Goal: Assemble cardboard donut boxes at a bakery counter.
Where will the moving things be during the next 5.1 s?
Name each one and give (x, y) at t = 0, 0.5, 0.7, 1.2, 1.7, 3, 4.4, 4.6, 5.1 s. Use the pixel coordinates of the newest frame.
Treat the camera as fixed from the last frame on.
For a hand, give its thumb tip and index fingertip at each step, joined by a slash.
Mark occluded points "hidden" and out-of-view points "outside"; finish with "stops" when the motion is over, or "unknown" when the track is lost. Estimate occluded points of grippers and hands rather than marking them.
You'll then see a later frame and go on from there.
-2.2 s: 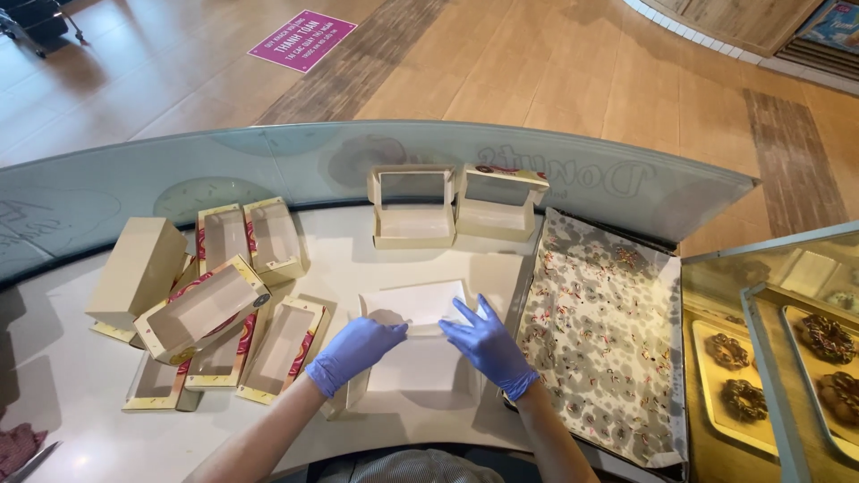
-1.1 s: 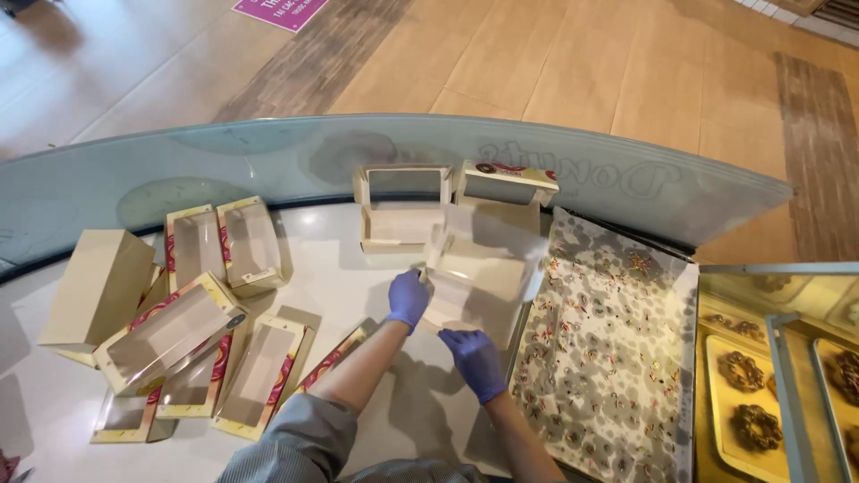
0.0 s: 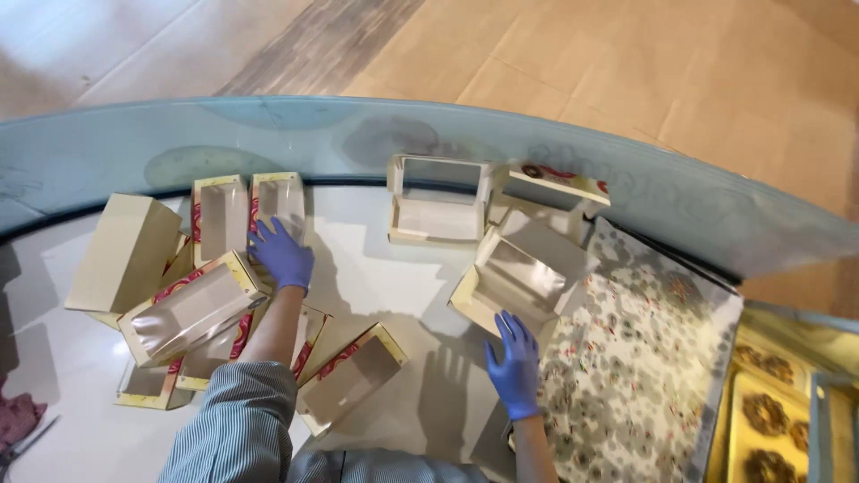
cream windowed donut box: (278, 215) (387, 264) (413, 296) (388, 330) (391, 337) (406, 343) (336, 175) (348, 176) (344, 196)
cream windowed donut box: (349, 378) (349, 378) (349, 378) (349, 378) (349, 378) (349, 378) (349, 378) (362, 368) (375, 388)
left hand: (312, 247)/(270, 218) (372, 282)/(356, 257) (377, 343)/(388, 323) (380, 329)/(378, 287) (391, 340)/(380, 303) (359, 306)/(350, 272) (345, 228)/(354, 225) (355, 220)/(358, 215) (397, 351)/(381, 313)
right hand: (487, 344)/(498, 315) (396, 327)/(425, 292) (421, 330)/(437, 308) (406, 360)/(439, 326) (449, 365)/(479, 323) (474, 345)/(466, 350) (364, 291)/(369, 254) (365, 334)/(383, 292) (383, 364)/(412, 334)

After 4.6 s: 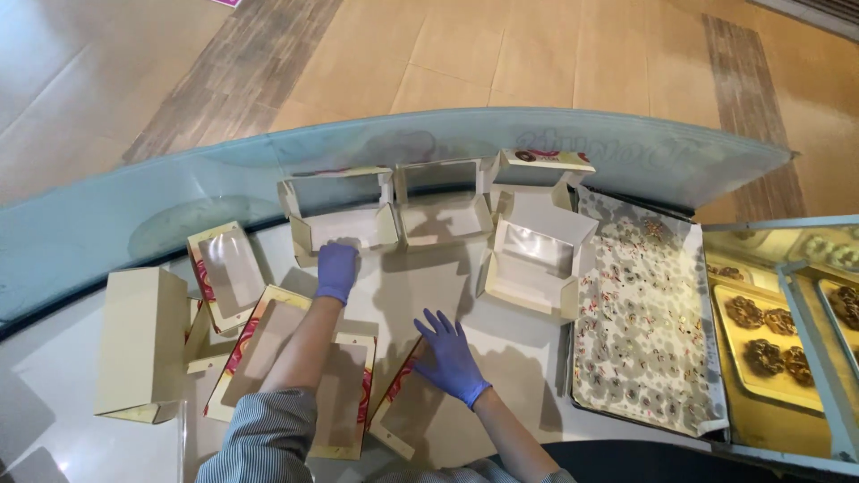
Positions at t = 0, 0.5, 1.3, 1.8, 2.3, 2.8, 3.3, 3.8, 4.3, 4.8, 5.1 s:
cream windowed donut box: (341, 215) (354, 247) stops
cream windowed donut box: (413, 400) (427, 418) (470, 343) (486, 338) (488, 352) (476, 376) (478, 398) (476, 415) (482, 373) (489, 362) (490, 365)
left hand: (352, 256)/(353, 250) (439, 371)/(407, 340) (436, 328)/(401, 318) (458, 359)/(418, 338) (444, 367)/(403, 305) (424, 340)/(427, 331) (458, 382)/(467, 359) (447, 380)/(455, 373) (430, 363)/(385, 329) (448, 390)/(431, 362) (451, 382)/(431, 356)
right hand: (412, 365)/(417, 319) (439, 388)/(453, 350) (539, 356)/(561, 323) (532, 356)/(519, 335) (533, 356)/(524, 337) (537, 340)/(514, 347) (514, 363)/(526, 344) (492, 389)/(501, 362) (511, 372)/(525, 341) (516, 359)/(537, 328) (512, 348)/(535, 319)

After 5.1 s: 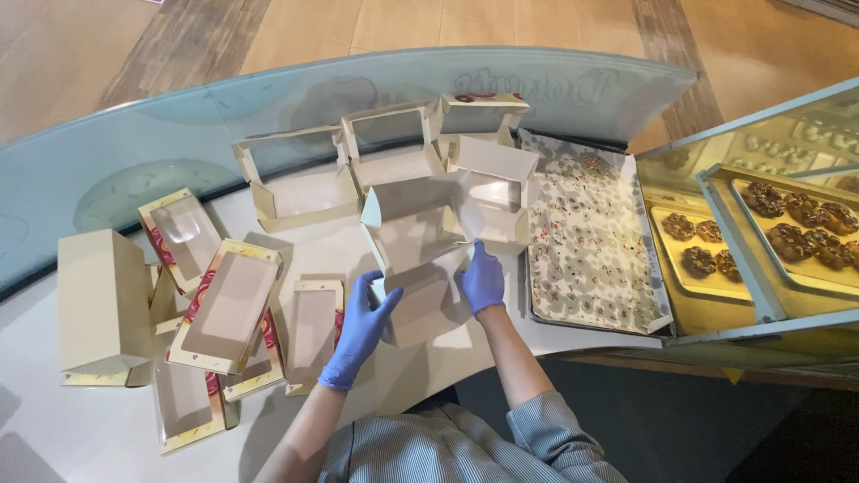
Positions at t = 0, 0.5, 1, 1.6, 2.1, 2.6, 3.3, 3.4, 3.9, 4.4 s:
cream windowed donut box: (493, 192) (481, 201) (468, 194) (471, 180) stops
cream windowed donut box: (420, 258) (375, 215) (379, 198) stops
cream windowed donut box: (314, 333) (314, 333) (314, 333) (314, 333) (314, 333) (349, 338) (350, 278) (355, 276) (368, 294) (363, 269)
cream windowed donut box: (180, 236) (180, 236) (180, 236) (180, 236) (150, 268) (118, 298) stops
cream windowed donut box: (103, 301) (103, 301) (103, 301) (103, 301) (26, 325) outside stops
cream windowed donut box: (225, 306) (225, 306) (225, 306) (225, 306) (93, 425) (48, 459) stops
cream windowed donut box: (255, 362) (255, 362) (255, 362) (255, 362) (217, 393) (156, 404) stops
left hand: (395, 289)/(377, 274) (347, 237)/(332, 247) (338, 265)/(319, 249) (259, 288)/(220, 260) (222, 311)/(176, 294) (365, 369)/(346, 314) (366, 297)/(322, 275) (370, 296)/(324, 268) (385, 311)/(336, 269) (374, 297)/(317, 278)
right hand: (456, 269)/(474, 241) (464, 260)/(472, 244) (469, 253)/(481, 241) (460, 264)/(477, 241) (489, 280)/(505, 261) (410, 324)/(407, 288) (385, 317)/(399, 268) (391, 310)/(397, 267) (392, 316)/(407, 259) (404, 325)/(425, 270)

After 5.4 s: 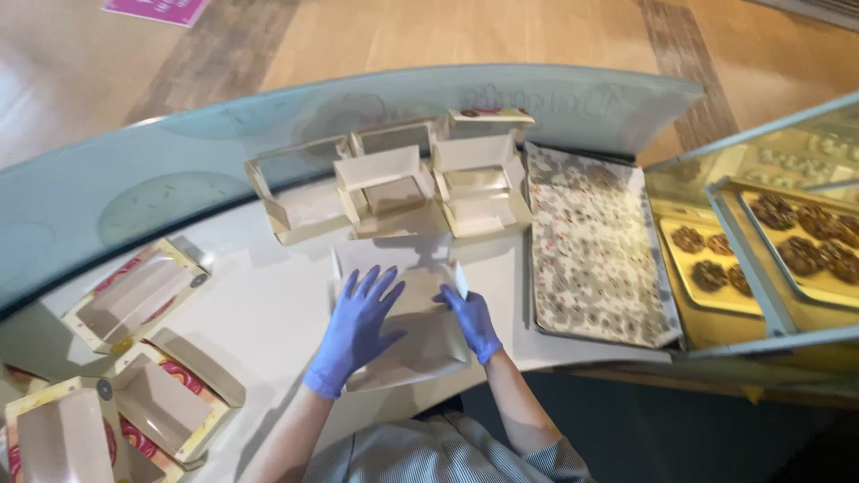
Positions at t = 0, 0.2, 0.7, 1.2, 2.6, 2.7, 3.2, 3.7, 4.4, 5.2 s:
cream windowed donut box: (400, 315) (397, 325) (413, 306) (429, 283) (483, 291) (479, 286) (465, 272) (483, 264) (481, 257) (481, 257)
cream windowed donut box: (134, 294) (134, 294) (134, 294) (134, 294) (134, 294) (134, 294) (203, 298) (296, 303) (326, 351) (287, 311)
left hand: (401, 325)/(397, 279) (387, 326)/(390, 317) (406, 304)/(407, 295) (409, 333)/(332, 308) (393, 298)/(368, 280) (316, 268)/(292, 258) (271, 306)/(234, 290) (330, 344)/(290, 303) (328, 374)/(279, 330) (294, 325)/(263, 315)
right hand: (444, 291)/(439, 297) (432, 312)/(444, 282) (454, 322)/(489, 273) (487, 312)/(495, 278) (470, 330)/(474, 322) (461, 338)/(466, 322) (462, 337)/(452, 332) (490, 323)/(475, 305) (362, 386)/(341, 326) (361, 298)/(356, 261)

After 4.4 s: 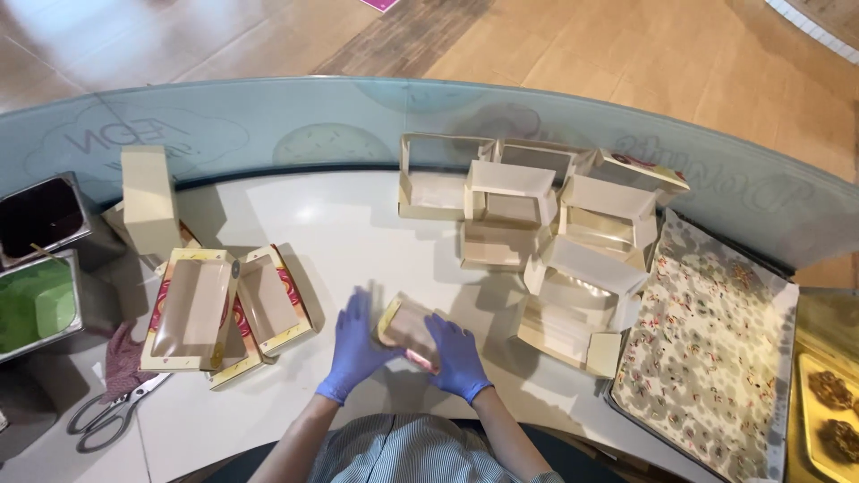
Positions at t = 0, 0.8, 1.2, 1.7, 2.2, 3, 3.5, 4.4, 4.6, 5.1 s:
cream windowed donut box: (413, 333) (406, 284) (440, 287) (457, 320) (434, 319) (406, 285) (343, 181) (359, 169) stops
cream windowed donut box: (150, 199) (150, 199) (150, 199) (150, 199) (150, 199) (150, 199) (150, 199) (151, 158) (211, 132) (457, 286)
left hand: (401, 353)/(375, 295) (400, 299)/(375, 278) (416, 299)/(384, 279) (398, 298)/(405, 287) (428, 329)/(435, 307) (399, 340)/(410, 329) (360, 222)/(368, 221) (179, 206)/(110, 187) (228, 201)/(191, 179) (388, 297)/(430, 269)
right hand: (427, 378)/(428, 315) (465, 299)/(472, 263) (485, 326)/(491, 295) (503, 313)/(498, 301) (480, 311)/(487, 303) (435, 302)/(430, 290) (433, 308)/(434, 284) (428, 322)/(433, 300) (431, 316)/(433, 298) (513, 302)/(483, 270)

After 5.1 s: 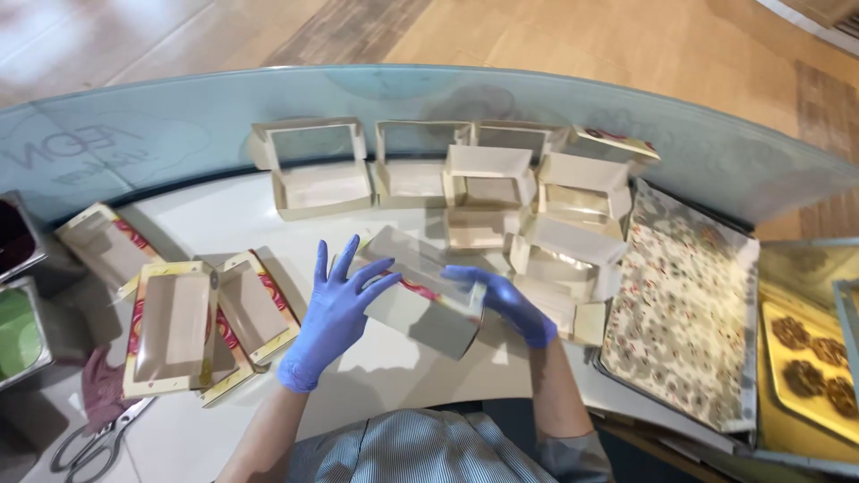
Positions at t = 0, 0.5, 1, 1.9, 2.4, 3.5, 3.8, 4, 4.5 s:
cream windowed donut box: (419, 288) (424, 269) (432, 277) (436, 312) (429, 305) (393, 229) (392, 209) (388, 200) (388, 200)
cream windowed donut box: (109, 250) (109, 250) (109, 250) (109, 250) (109, 250) (109, 250) (109, 250) (109, 250) (126, 232)
left hand: (356, 302)/(396, 269) (420, 299)/(394, 260) (437, 312)/(407, 268) (402, 308)/(396, 268) (428, 330)/(422, 286) (397, 289)/(405, 281) (401, 274)/(405, 255) (283, 223)/(255, 212) (179, 249)/(93, 248)
right hand: (481, 293)/(451, 264) (445, 327)/(463, 276) (446, 316)/(472, 264) (491, 313)/(485, 301) (470, 304)/(463, 310) (428, 269)/(423, 248) (432, 277)/(425, 266) (437, 275)/(430, 266) (431, 284)/(423, 274)

